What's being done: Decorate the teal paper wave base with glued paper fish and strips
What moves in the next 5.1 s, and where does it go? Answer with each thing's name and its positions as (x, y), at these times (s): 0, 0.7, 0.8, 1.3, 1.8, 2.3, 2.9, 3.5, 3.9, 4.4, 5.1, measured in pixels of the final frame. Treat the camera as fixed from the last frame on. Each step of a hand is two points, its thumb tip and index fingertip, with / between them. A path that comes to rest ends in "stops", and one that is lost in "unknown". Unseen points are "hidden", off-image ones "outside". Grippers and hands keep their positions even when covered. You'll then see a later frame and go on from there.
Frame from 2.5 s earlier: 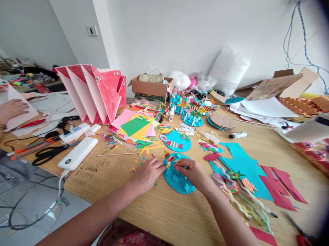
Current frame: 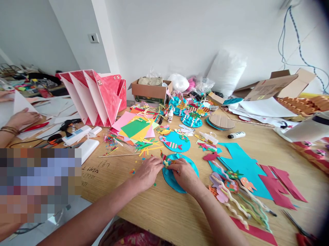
striped paper fish on pale pink stem: (216, 179) (216, 179) (216, 179) (219, 181) (245, 165) (198, 163) (219, 146) (234, 159) (239, 161) (233, 162) (184, 168)
left hand: (159, 170)/(166, 168) (180, 188)/(176, 191) (181, 189)/(180, 192) (187, 192)/(196, 194) (198, 187)/(203, 185) (209, 167)/(203, 170) (205, 178)/(205, 180) (204, 181)/(195, 178) (199, 177)/(191, 175) (190, 189)/(186, 184) (164, 179)/(170, 180)
right hand: (174, 168)/(165, 170) (250, 207)/(247, 205) (246, 214)/(243, 211) (230, 194)/(229, 197) (253, 187)/(248, 187) (203, 186)/(202, 190) (213, 166)/(210, 168) (202, 167)/(201, 166) (198, 169)/(200, 166) (197, 173)/(199, 170) (177, 169)/(176, 169)

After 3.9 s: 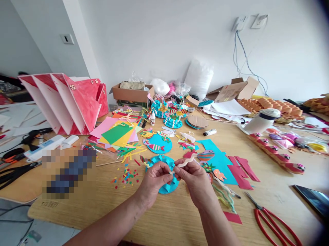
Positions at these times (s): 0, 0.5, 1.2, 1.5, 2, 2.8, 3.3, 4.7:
striped paper fish on pale pink stem: (205, 156) (201, 158) (164, 168) (160, 168) (152, 170) (159, 165) stops
left hand: (175, 175)/(169, 174) (168, 189)/(166, 184) (146, 183)/(153, 182) (147, 183)/(154, 180) (151, 180)/(158, 177) (153, 176)/(158, 177) stops
right hand: (174, 168)/(176, 165) (174, 172)/(176, 168) (158, 170)/(158, 171) (157, 170)/(158, 173) (157, 170)/(159, 173) (158, 169)/(159, 172) stops

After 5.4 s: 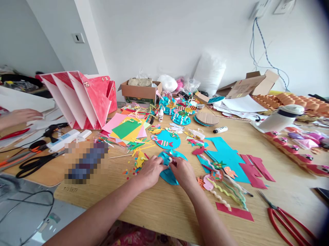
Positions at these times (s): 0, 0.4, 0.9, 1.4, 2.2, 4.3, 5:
pink spotted paper fish on yellow stem: (208, 183) (208, 183) (208, 183) (208, 183) (256, 175) (204, 173) (192, 167)
left hand: (161, 168)/(169, 169) (161, 167)/(168, 168) (159, 173)/(165, 175) (175, 192)/(183, 193) (181, 194)/(188, 197) (172, 188)/(178, 190) (176, 182)/(181, 181)
right hand: (172, 163)/(170, 166) (170, 164)/(170, 166) (189, 182)/(187, 182) (217, 186)/(216, 187) (247, 180)/(245, 182) (189, 177)/(186, 179) (183, 174)/(180, 178)

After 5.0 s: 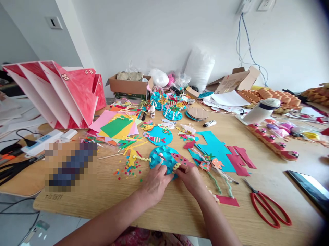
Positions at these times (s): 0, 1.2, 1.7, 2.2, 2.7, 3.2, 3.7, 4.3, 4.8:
yellow striped paper fish on yellow stem: (133, 158) (133, 158) (133, 158) (133, 158) (133, 158) (133, 157) (135, 151) (139, 144) (148, 145)
pink spotted paper fish on yellow stem: (184, 162) (184, 162) (183, 163) (180, 159) (180, 159) (180, 159) (180, 159) (180, 159) (168, 148)
left hand: (169, 178)/(173, 177) (171, 180)/(173, 181) (170, 180)/(173, 178) (137, 166)/(142, 165) (131, 150)/(135, 147) (131, 150)/(137, 149) (133, 146)/(137, 149) (138, 143)/(140, 143) (142, 141)/(143, 140)
right hand: (176, 169)/(173, 174) (177, 169)/(175, 173) (179, 171)/(177, 172) (177, 190)/(175, 195) (148, 182)/(144, 186) (149, 181)/(146, 187) unknown

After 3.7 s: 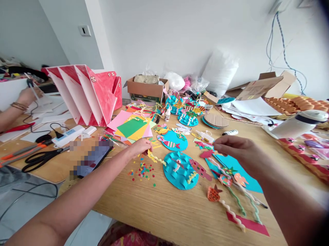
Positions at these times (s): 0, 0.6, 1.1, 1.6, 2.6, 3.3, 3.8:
yellow striped paper fish on yellow stem: (151, 154) (156, 148) (165, 149) (166, 146) (164, 155) stops
pink spotted paper fish on yellow stem: (199, 169) (199, 169) (185, 155) (183, 156) (188, 151) (210, 176) (204, 176)
left hand: (149, 148)/(152, 151) (154, 146)/(156, 146) (158, 145)/(159, 144) (159, 148)/(163, 149) (164, 162)/(166, 161) stops

